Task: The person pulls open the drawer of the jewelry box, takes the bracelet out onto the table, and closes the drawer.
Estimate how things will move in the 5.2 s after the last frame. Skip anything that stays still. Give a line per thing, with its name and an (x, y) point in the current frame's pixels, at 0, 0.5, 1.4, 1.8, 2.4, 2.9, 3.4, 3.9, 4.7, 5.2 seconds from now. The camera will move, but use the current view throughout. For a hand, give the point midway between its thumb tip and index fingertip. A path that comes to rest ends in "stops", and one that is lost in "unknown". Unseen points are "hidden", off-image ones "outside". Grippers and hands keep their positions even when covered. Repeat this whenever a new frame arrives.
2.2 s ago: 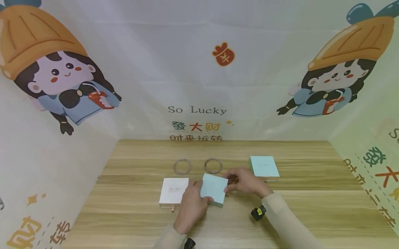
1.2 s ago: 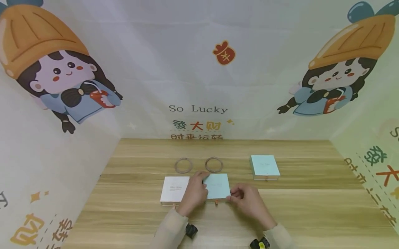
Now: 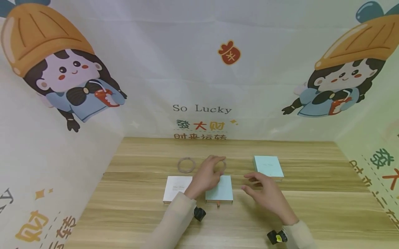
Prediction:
mint green jewelry box: (268, 167) (268, 167) (269, 167) (268, 168) (266, 168) (265, 170) (263, 174) (260, 179) (259, 186) (261, 187)
left hand: (218, 162) (239, 152) (252, 156) (250, 158) (250, 161) (247, 166) (247, 171) (244, 175) (245, 183) (246, 183)
right hand: (236, 177) (257, 165) (269, 170) (269, 171) (268, 169) (267, 167) (263, 165) (258, 167) stops

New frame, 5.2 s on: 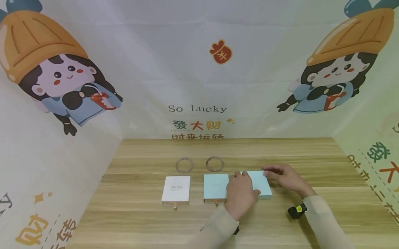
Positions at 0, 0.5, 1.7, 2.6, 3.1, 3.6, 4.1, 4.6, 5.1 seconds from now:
right hand: (254, 167) (257, 169) (260, 181) (260, 181) (263, 182) (266, 181) (270, 181) (273, 181) (274, 181)

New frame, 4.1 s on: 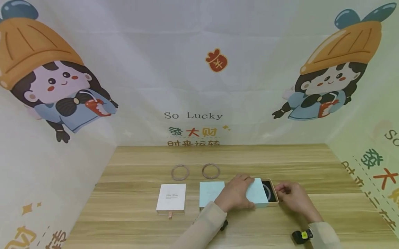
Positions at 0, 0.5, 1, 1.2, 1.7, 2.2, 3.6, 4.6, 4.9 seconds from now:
right hand: (266, 188) (269, 187) (271, 187) (271, 187) (272, 188) (276, 188) (277, 188) (266, 181) (261, 184)

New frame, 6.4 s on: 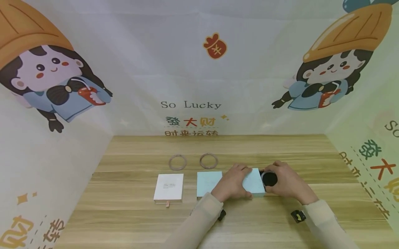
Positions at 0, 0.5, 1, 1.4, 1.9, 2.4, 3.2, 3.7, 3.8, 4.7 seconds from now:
pale translucent bangle bracelet: (270, 178) (271, 168) (261, 159) (250, 156) (246, 159) stops
right hand: (256, 176) (257, 165) (248, 154) (239, 150) (234, 154) (232, 155) (234, 151) (247, 143) (252, 142) (274, 160)

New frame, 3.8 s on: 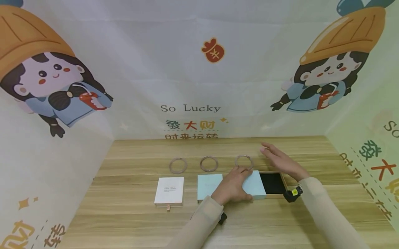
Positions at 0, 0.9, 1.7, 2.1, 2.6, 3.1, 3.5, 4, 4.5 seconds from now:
right hand: (252, 144) (275, 162) (275, 176) (276, 180) (275, 180) (271, 181) (270, 181) (261, 181) (254, 181)

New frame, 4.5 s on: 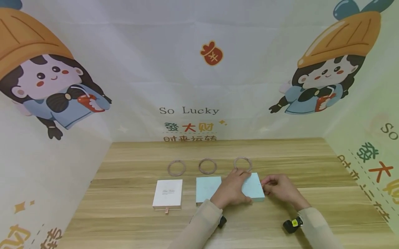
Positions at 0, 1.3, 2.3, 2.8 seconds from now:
left hand: (243, 182) (236, 180) (234, 182) (233, 180)
right hand: (253, 183) (251, 170) (250, 177) (255, 184)

